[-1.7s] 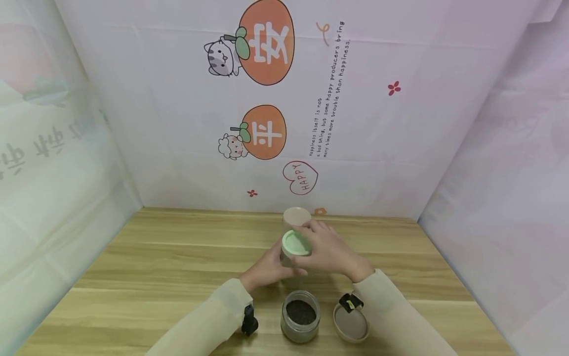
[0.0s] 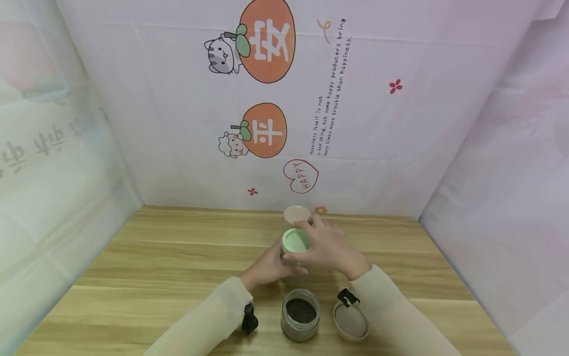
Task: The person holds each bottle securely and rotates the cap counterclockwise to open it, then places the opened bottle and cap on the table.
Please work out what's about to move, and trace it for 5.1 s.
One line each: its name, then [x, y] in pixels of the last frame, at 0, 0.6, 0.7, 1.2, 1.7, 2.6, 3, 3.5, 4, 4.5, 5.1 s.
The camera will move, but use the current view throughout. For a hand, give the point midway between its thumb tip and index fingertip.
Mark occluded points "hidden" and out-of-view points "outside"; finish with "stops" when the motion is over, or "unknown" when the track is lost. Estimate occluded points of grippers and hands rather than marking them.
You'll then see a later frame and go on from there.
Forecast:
light green jar lid: [297, 242] [297, 243] [297, 243] [297, 243] [298, 244] [297, 242] [298, 242] [297, 240] [298, 235] [307, 231] [326, 230]
right hand: [294, 240] [293, 242] [293, 241] [295, 242] [297, 247] [293, 239] [297, 241] [297, 238] [299, 234] [306, 227] [324, 228]

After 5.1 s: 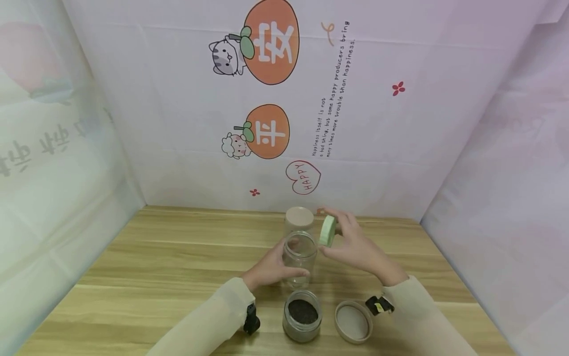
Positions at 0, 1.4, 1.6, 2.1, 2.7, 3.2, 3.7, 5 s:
light green jar lid: [328, 231] [340, 260] [340, 264] [342, 270] stops
left hand: [311, 253] [309, 254] [311, 253] [311, 253] [311, 253] [310, 253] [288, 244] [301, 224]
right hand: [327, 229] [345, 259] [346, 263] [347, 268] [350, 273] [349, 274] [349, 273] [346, 268]

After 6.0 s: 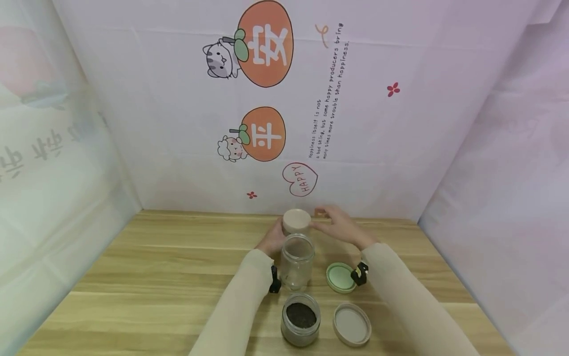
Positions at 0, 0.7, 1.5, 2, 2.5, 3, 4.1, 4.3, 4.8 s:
right hand: [318, 217] [295, 217] [295, 220] [294, 219] [294, 222] [293, 213] [296, 217] [296, 218] [293, 220]

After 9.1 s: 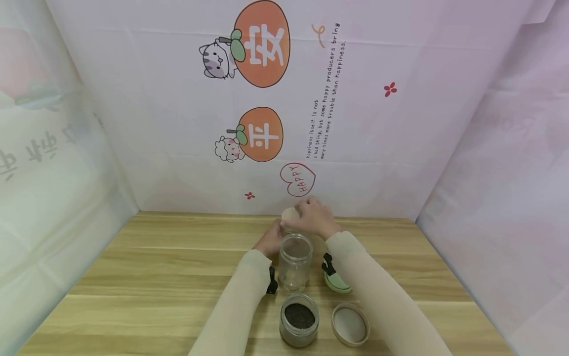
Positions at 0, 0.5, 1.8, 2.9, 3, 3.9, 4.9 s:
beige jar lid: [294, 218] [294, 218] [294, 218] [294, 218] [294, 218] [294, 216] [302, 203]
right hand: [294, 215] [292, 216] [292, 214] [291, 219] [291, 218] [291, 215] [304, 197]

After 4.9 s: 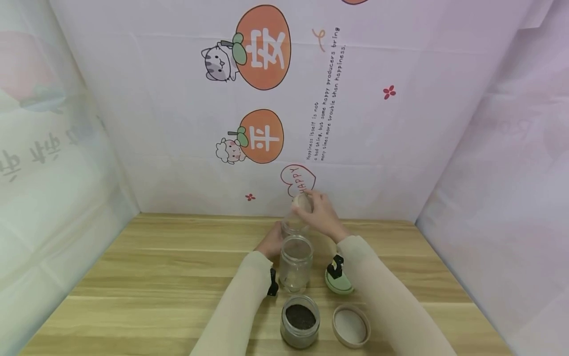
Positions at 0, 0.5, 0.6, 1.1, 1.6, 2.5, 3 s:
beige jar lid: [302, 204] [318, 207] [321, 208] [327, 216] [329, 234] [328, 244] [327, 246]
right hand: [304, 198] [320, 204] [322, 205] [329, 215] [334, 229] [335, 241] [334, 245]

